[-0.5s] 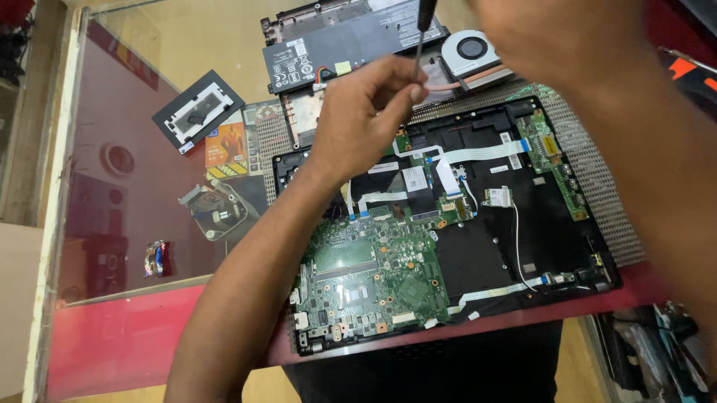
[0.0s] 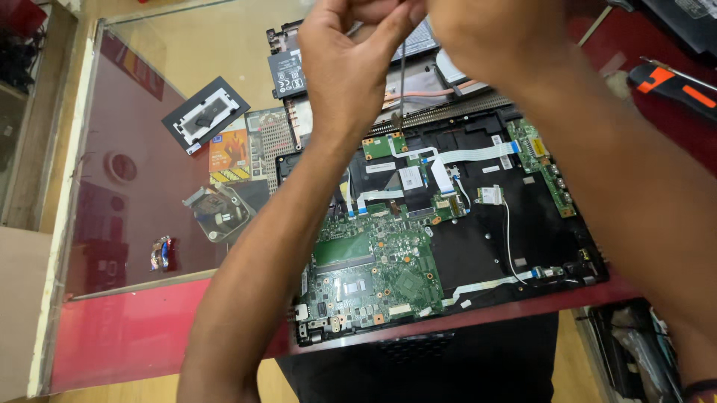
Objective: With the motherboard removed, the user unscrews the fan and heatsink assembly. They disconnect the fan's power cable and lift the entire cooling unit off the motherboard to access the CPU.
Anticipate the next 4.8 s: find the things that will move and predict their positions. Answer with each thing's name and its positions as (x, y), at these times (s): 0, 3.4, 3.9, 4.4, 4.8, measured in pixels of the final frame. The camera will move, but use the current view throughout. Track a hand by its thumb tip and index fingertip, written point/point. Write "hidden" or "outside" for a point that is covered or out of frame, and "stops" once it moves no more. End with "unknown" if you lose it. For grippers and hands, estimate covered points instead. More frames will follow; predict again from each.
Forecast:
black screwdriver with blue cap: (403, 50) (380, 46) (358, 63) (363, 63) (368, 68)
left hand: (420, 14)/(396, 5) (389, 104)/(389, 97) (375, 109)/(375, 104) (375, 110)/(379, 101) (383, 121)/(385, 109)

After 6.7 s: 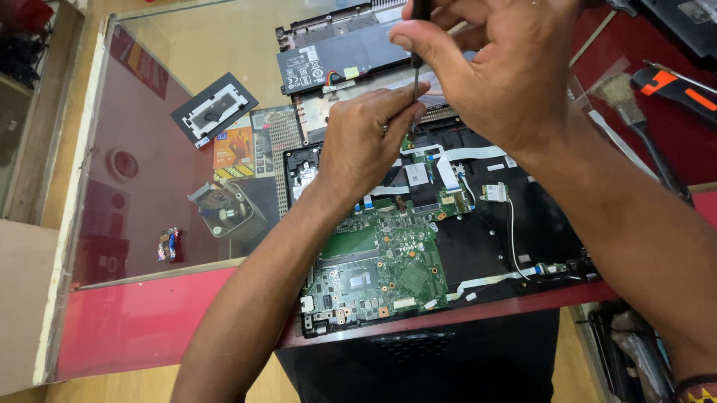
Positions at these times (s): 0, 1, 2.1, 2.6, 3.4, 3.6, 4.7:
black screwdriver with blue cap: (417, 56) (416, 52) (397, 33) (272, 60) (303, 91) (607, 99) (612, 149)
left hand: (426, 114)/(428, 90) (426, 111)/(429, 87) (411, 111)/(421, 75) (259, 108)/(269, 87) (294, 121)/(313, 98) (596, 110)/(594, 103) (350, 273)/(361, 242)
right hand: (396, 29)/(414, 12) outside/(413, 9) (374, 33)/outside (522, 30)/outside (601, 34)/(623, 10) (579, 128)/(574, 88) (631, 181)/(633, 144)

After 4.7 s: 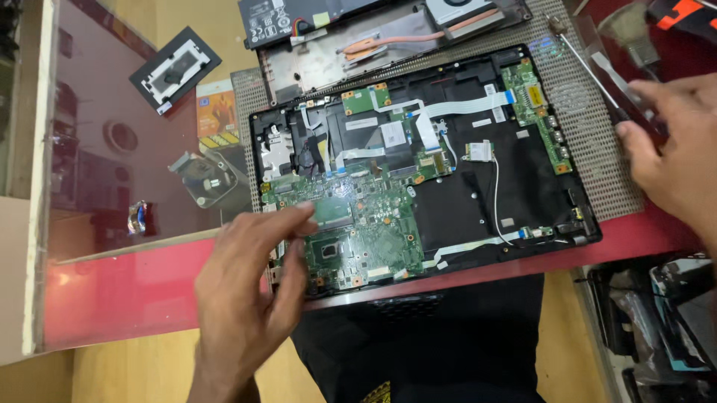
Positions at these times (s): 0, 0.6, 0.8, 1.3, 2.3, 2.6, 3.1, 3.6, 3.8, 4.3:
thin black cable with white tag: (441, 265) (438, 263) (437, 263) (434, 261) (571, 187) (525, 225) (471, 259) (467, 254) stops
left hand: (300, 249)/(308, 215) (253, 268)/(253, 252) (274, 266)/(264, 250) (409, 281)/(417, 255) (422, 289)/(414, 243) (421, 290)/(415, 247) (419, 293)/(413, 243) (420, 293)/(406, 246) (419, 290)/(405, 256) (419, 294)/(403, 279)
right hand: (630, 135)/(635, 92) (447, 269)/(423, 261) (428, 276)/(413, 267) (434, 274)/(423, 260) (557, 231)/(575, 191) (533, 248)/(539, 221) (478, 274)/(467, 246) (517, 268)/(509, 222) (541, 237)/(555, 210) (616, 207)/(615, 200)

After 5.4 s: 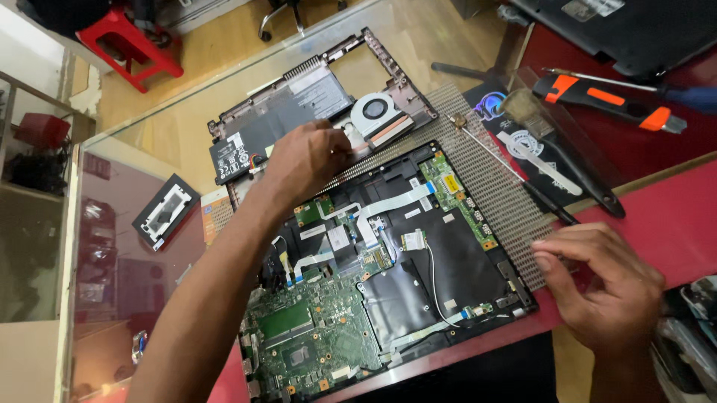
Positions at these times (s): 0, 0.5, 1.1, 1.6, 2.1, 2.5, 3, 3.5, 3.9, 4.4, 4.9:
cooling fan and copper heatsink assembly: (373, 119) (386, 122) (389, 124) (403, 123) (416, 132) (423, 189) (454, 204) (488, 186) (503, 182) (510, 171) (519, 160)
left hand: (356, 159)/(348, 162) (352, 156)/(358, 152) (357, 158)/(362, 158) (367, 155)/(373, 160) (372, 179)/(379, 187) (382, 250)/(383, 240) (283, 283)/(308, 273) (260, 310)/(283, 283) (257, 354)/(264, 332) (234, 372)/(237, 347) outside
right hand: (542, 251)/(540, 252) (538, 252)/(539, 251) (511, 188)/(500, 148) (416, 98)/(421, 114) (432, 119)/(435, 101) (448, 173)/(444, 149) (471, 204)/(468, 167) (499, 189)/(497, 144) (515, 180)/(508, 144) (522, 171)/(520, 136) (503, 171)/(496, 138)

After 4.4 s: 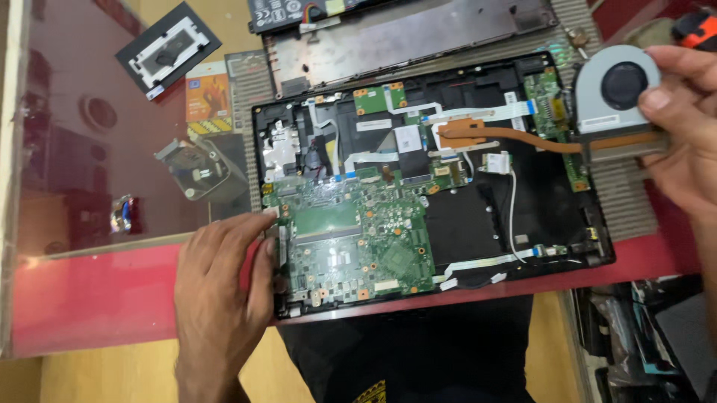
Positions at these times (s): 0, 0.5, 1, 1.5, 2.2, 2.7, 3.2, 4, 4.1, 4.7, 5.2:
cooling fan and copper heatsink assembly: (614, 105) (627, 96) (630, 98) (638, 93) (672, 80) (669, 83) (664, 84) (702, 68) (700, 67) (581, 2) (531, 105)
thin black cable with white tag: (499, 278) (499, 278) (442, 255) (542, 213) (519, 184) (497, 202) (497, 202) (498, 170) (492, 171) (482, 180) hidden
left hand: (266, 250)/(273, 223) outside/(465, 292) (397, 280)/(413, 272) (518, 228)/(532, 218) (582, 97)/(506, 145) (423, 288)/(452, 219) (422, 286)/(434, 248) (451, 185)/(462, 169) (454, 181)/(450, 167) (421, 182)/(445, 174) (437, 210)/(481, 142)
right hand: (646, 103)/(657, 62) (615, 101)/(617, 61) (662, 103)/(679, 63) (678, 95)/(691, 61) (708, 85)/outside (704, 89)/outside (700, 94)/(703, 68) outside outside (615, 1)/outside (573, 109)/(568, 58)

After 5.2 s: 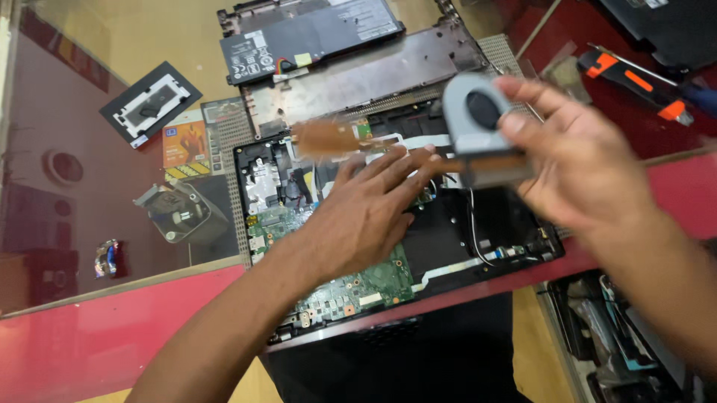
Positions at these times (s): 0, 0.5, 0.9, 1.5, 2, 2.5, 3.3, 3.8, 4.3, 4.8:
cooling fan and copper heatsink assembly: (477, 132) (455, 180) (458, 176) (460, 182) (438, 207) (424, 233) (441, 242) stops
left hand: (412, 227)/(442, 165) (411, 241)/(428, 180) (401, 299)/(405, 254) (447, 252)/(444, 141) (428, 274)/(428, 179) (413, 304)/(408, 201) (433, 315)/(423, 212) (440, 318)/(419, 211) (300, 286)/(289, 237) (317, 305)/(310, 268)
right hand: (509, 133)/(501, 94) (487, 181)/(483, 149) (488, 179)/(488, 146) (485, 182)/(484, 148) (481, 190)/(463, 164) (476, 267)/(473, 252) (465, 298)/(449, 212) (467, 298)/(440, 211) (465, 285)/(455, 216) (478, 293)/(465, 231)

